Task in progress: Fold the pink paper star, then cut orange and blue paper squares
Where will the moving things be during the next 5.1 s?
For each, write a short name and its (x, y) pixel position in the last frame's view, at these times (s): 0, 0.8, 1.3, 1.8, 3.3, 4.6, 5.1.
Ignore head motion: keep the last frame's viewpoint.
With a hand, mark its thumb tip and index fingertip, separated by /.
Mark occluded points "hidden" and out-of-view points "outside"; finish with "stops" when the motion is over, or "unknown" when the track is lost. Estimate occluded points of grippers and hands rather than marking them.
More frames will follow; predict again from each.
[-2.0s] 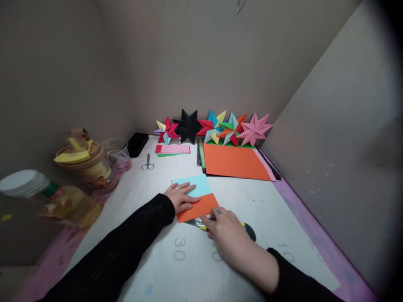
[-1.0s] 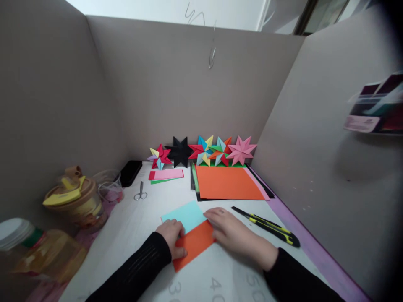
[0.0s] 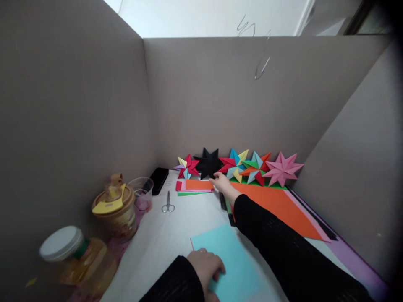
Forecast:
light blue stack of paper squares: (228, 264) (232, 267) (235, 244) (233, 245) (187, 216) stops
left hand: outside/(223, 274) (208, 256)/(205, 227) (221, 245)/(217, 238) (216, 240)/(215, 234) (172, 216)/(167, 207) (254, 240)/(238, 224) (260, 220)/(248, 211)
right hand: (209, 176)/(209, 175) (241, 259)/(237, 255) (249, 245)/(239, 234) (249, 243)/(237, 233) (253, 227)/(246, 218) (255, 217)/(245, 210) (254, 222)/(245, 209)

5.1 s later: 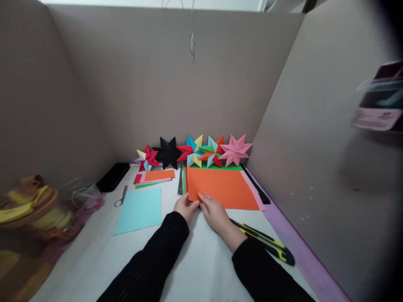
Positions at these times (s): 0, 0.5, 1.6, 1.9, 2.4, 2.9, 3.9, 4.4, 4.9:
large orange paper sheet: (220, 188) (221, 188) (221, 188) (221, 188) (219, 187) (147, 257) (151, 261) (161, 249) (161, 249)
left hand: (202, 201)/(197, 194) (202, 202)/(198, 194) (201, 202)/(198, 194) (201, 204)/(198, 194) (200, 204)/(197, 194) (124, 214)/(143, 214) unknown
right hand: (201, 204)/(196, 194) (203, 203)/(198, 193) (204, 203)/(199, 193) (205, 201)/(200, 191) (205, 198)/(203, 191) (184, 289)/(166, 297) (175, 251)/(183, 252) (190, 240)/(200, 245) (194, 241)/(198, 240)

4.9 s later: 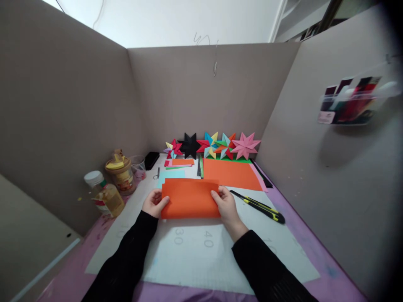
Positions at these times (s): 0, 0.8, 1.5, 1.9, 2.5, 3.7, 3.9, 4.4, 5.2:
left hand: (168, 196)/(163, 192) (164, 195)/(162, 200) (164, 196)/(160, 202) (164, 196)/(160, 203) (164, 195)/(157, 204) (163, 194)/(158, 201) (163, 194)/(157, 201) (163, 194)/(157, 201) (167, 197)/(163, 188)
right hand: (213, 191)/(215, 193) (215, 192)/(219, 198) (215, 192)/(218, 198) (215, 192)/(218, 199) (215, 192)/(218, 199) (215, 191)/(220, 198) (215, 191)/(220, 198) (216, 192)/(221, 191) (217, 191)/(223, 190)

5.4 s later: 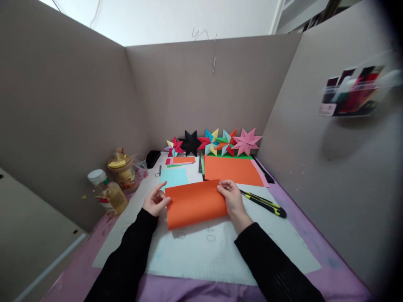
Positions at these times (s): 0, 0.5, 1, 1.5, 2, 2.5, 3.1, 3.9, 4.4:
large orange paper sheet: (196, 204) (197, 207) (197, 207) (198, 207) (197, 204) (196, 204) (195, 209) (193, 207) (192, 211)
left hand: (170, 197)/(166, 182) (172, 201)/(170, 190) (171, 201)/(170, 189) (171, 201)/(170, 190) (172, 199)/(168, 187) (172, 198)/(168, 187) (173, 200)/(168, 205) (171, 198)/(164, 202) (170, 206)/(165, 207)
right hand: (218, 186)/(223, 186) (218, 187)/(222, 185) (218, 187)/(222, 185) (218, 187)/(223, 185) (219, 186)/(223, 184) (219, 186)/(223, 184) (217, 194)/(220, 191) (217, 192)/(221, 192) (216, 200)/(213, 197)

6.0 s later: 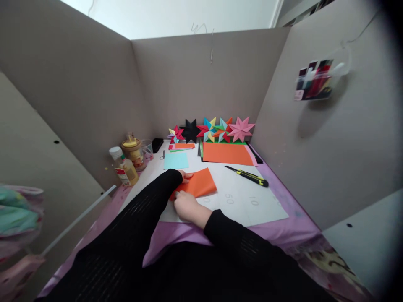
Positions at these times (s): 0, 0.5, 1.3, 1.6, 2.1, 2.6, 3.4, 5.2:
left hand: (188, 176)/(188, 175) (187, 183)/(187, 178) (195, 197)/(197, 188) (191, 208)/(183, 193) (184, 211)/(178, 195) (216, 185)/(214, 173) (177, 185)/(176, 176) (203, 184)/(202, 178)
right hand: (177, 207)/(177, 208) (179, 208)/(173, 202) (210, 204)/(212, 194) (209, 205)/(211, 194) (175, 190)/(174, 181) (213, 189)/(209, 178) (178, 190)/(179, 181) (204, 180)/(205, 174)

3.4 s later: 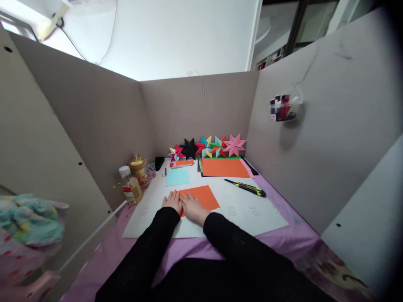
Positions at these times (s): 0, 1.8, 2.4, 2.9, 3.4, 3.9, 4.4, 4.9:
black and yellow utility knife: (246, 187) (246, 187) (246, 187) (246, 187) (246, 187) (245, 187) (232, 197) (230, 198)
large orange paper sheet: (196, 200) (194, 199) (196, 200) (196, 201) (189, 197) (184, 196) stops
left hand: (181, 200)/(179, 192) (206, 198)/(204, 192) (189, 222)/(192, 210) (184, 225)/(184, 215) (195, 212)/(196, 202) (196, 205)/(194, 202) stops
right hand: (182, 205)/(182, 196) (206, 194)/(206, 188) (210, 217)/(206, 206) (214, 221)/(212, 210) (211, 220)/(204, 210) (238, 188)/(238, 183) (227, 199)/(223, 194) (226, 199)/(222, 195)

